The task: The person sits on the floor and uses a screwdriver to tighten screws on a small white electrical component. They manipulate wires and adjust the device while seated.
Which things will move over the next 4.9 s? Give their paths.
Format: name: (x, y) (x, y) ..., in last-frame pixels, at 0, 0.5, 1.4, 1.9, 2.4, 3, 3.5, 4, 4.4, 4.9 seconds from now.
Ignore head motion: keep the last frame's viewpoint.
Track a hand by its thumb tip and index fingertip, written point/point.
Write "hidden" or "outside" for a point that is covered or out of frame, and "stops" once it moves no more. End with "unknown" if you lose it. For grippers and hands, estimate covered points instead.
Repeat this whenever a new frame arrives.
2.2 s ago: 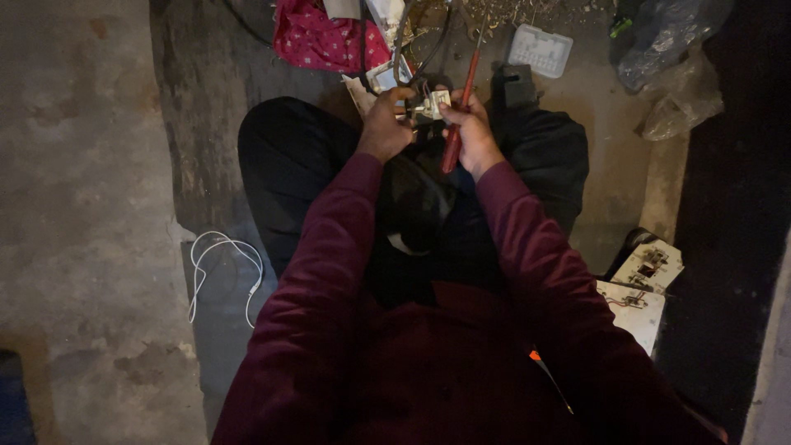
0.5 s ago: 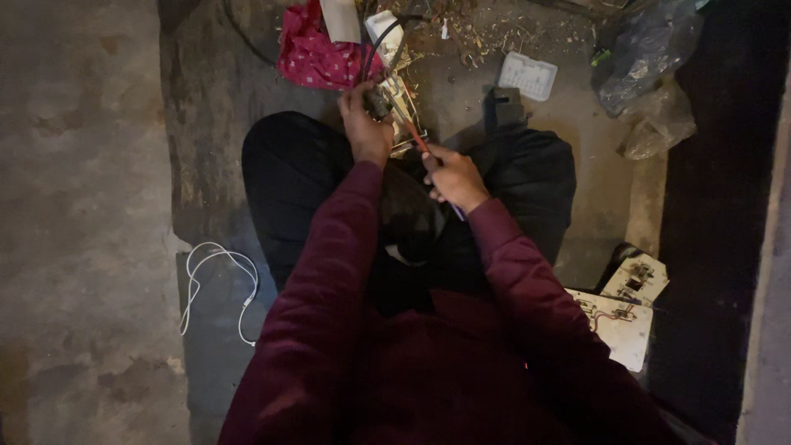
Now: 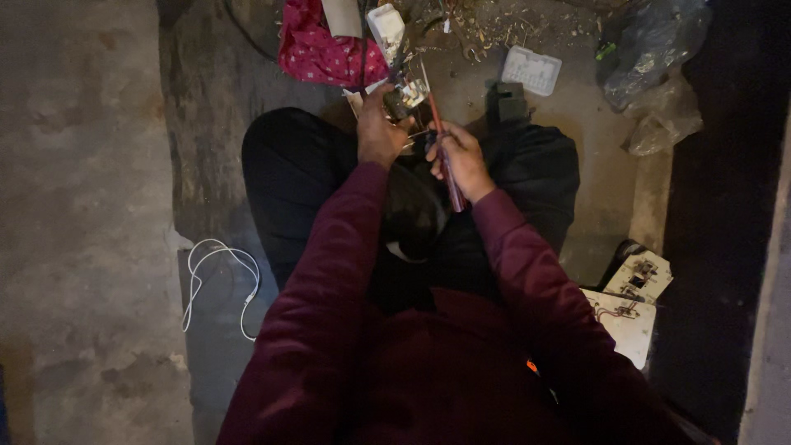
red-handled screwdriver: (441, 142) (457, 128) (429, 145) (427, 140) (446, 128) (446, 130) (441, 133) (435, 144) (492, 130) (484, 137)
small white electrical component with wires: (409, 96) (419, 101) (388, 84) (398, 83) (411, 93) (423, 116) (415, 116) (399, 104) stops
left hand: (411, 122)/(391, 89) (419, 121)/(397, 92) (367, 86)/(374, 84) (371, 82)/(387, 99) (380, 84)/(402, 105) (399, 101)/(395, 98) (419, 133)/(415, 98) (409, 122)/(398, 87) (413, 126)/(405, 89) (413, 128)/(407, 89)
right hand: (445, 138)/(432, 127) (459, 114)/(444, 128) (426, 140)/(416, 152) (427, 136)/(419, 136) (435, 125)/(435, 107) (424, 137)/(437, 103) (437, 123)/(429, 107) (445, 149)/(431, 115) (482, 118)/(481, 112) (466, 132)/(452, 132)

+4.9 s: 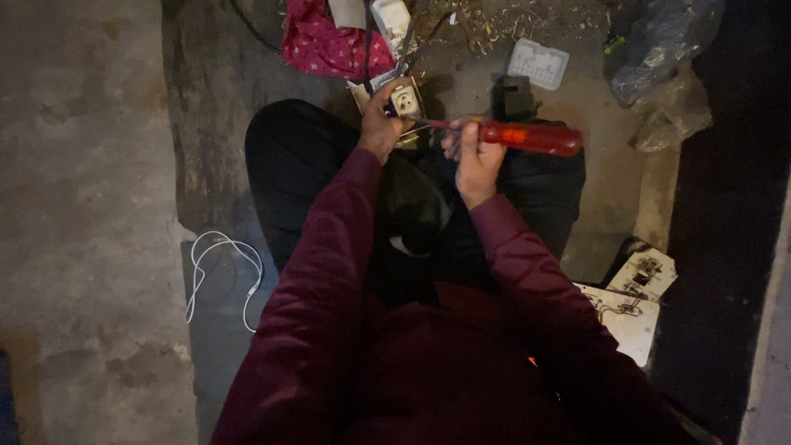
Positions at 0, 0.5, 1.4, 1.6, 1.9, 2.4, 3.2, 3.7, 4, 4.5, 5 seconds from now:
red-handled screwdriver: (489, 132) (477, 139) (460, 152) (466, 150) (475, 149) (491, 132) (454, 161) (497, 131) (495, 130) (464, 155) (491, 135)
right hand: (471, 126)/(457, 127) (457, 133)/(449, 128) (426, 132)/(427, 122) (428, 130)/(429, 118) (433, 128)/(435, 117) (447, 119)/(443, 117) (421, 133)/(424, 120) (458, 113)/(447, 112) (458, 113)/(445, 111) (426, 135)/(427, 121) (451, 119)/(441, 111)

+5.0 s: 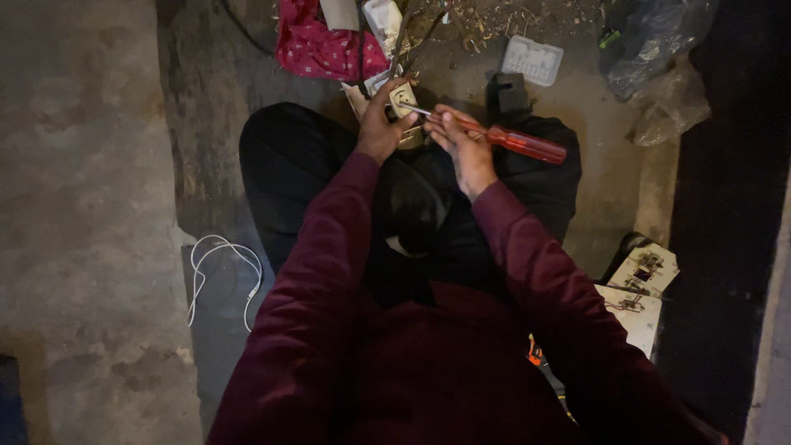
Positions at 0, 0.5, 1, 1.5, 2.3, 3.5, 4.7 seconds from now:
red-handled screwdriver: (487, 132) (503, 132) (498, 130) (480, 140) (479, 145) (460, 157) (490, 142)
right hand: (446, 116)/(437, 109) (468, 109)/(458, 106) (458, 112)/(449, 111) (438, 121)/(434, 115) (441, 122)/(437, 120) (426, 128)/(424, 121) (452, 120)/(446, 116)

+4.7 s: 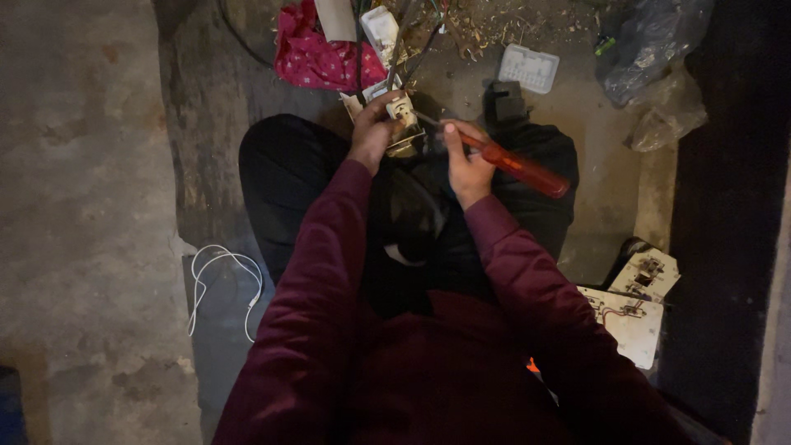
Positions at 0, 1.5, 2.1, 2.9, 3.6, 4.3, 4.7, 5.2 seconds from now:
red-handled screwdriver: (487, 150) (466, 164) (468, 153) (459, 167) (472, 153) (452, 165) (439, 172) (434, 174)
left hand: (400, 124)/(401, 94) (405, 120)/(404, 91) (404, 125)/(406, 95) (402, 115)/(397, 88) (412, 129)/(404, 92) stops
right hand: (448, 129)/(443, 125) (429, 135)/(427, 126) (429, 135)/(428, 126) (423, 136)/(421, 126) (430, 132)/(430, 125) (413, 141)/(412, 132) (404, 148)/(406, 136) (402, 150)/(404, 139)

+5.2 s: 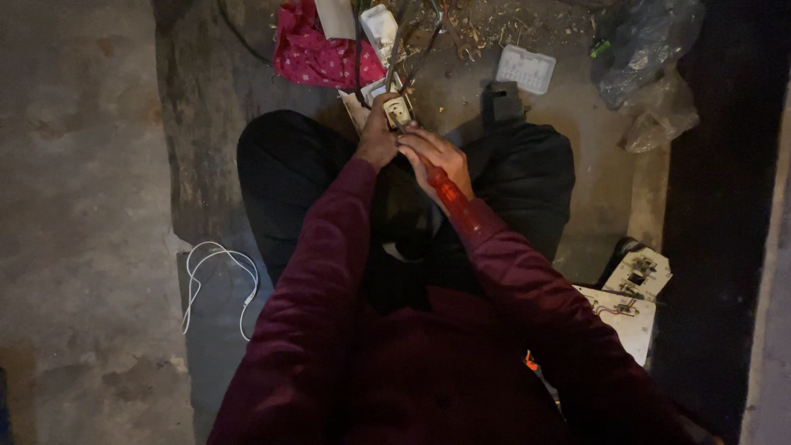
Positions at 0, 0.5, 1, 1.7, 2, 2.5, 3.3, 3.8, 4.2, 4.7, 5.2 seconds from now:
red-handled screwdriver: (434, 173) (480, 149) (456, 159) (476, 144) (473, 144) (494, 138) (476, 144) (478, 148) (470, 154) stops
right hand: (403, 149)/(404, 137) (436, 132)/(434, 128) (416, 139)/(419, 133) (429, 130)/(422, 127) (431, 130)/(429, 125) (452, 121)/(451, 123) (431, 131)/(436, 125) (433, 129)/(435, 123) (428, 132)/(432, 125) (429, 136)/(433, 128) (423, 137)/(427, 129)

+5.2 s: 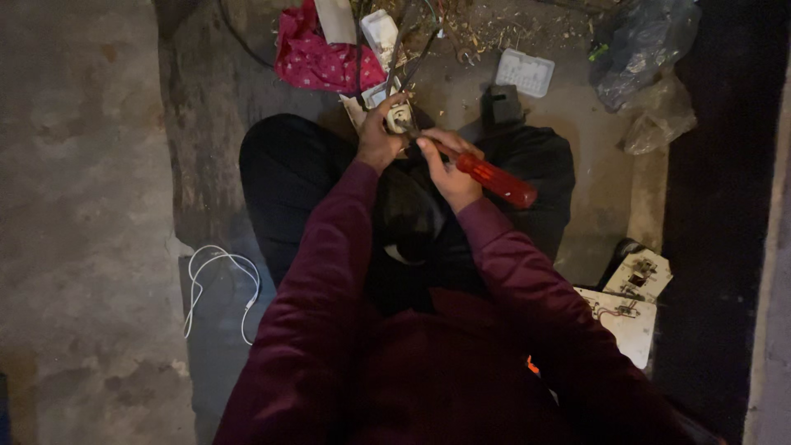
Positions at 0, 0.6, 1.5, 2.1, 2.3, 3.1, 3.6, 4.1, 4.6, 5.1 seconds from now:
red-handled screwdriver: (463, 161) (491, 136) (474, 142) (491, 135) (509, 134) (485, 146) (459, 161) (483, 144) (488, 135) (510, 130)
right hand: (422, 142)/(426, 134) (447, 124)/(439, 124) (429, 134)/(425, 128) (450, 121)/(440, 127) (469, 117)/(456, 123) (441, 129)/(437, 125) (418, 140)/(419, 130) (437, 126)/(432, 123) (448, 121)/(436, 122) (482, 112)/(462, 121)

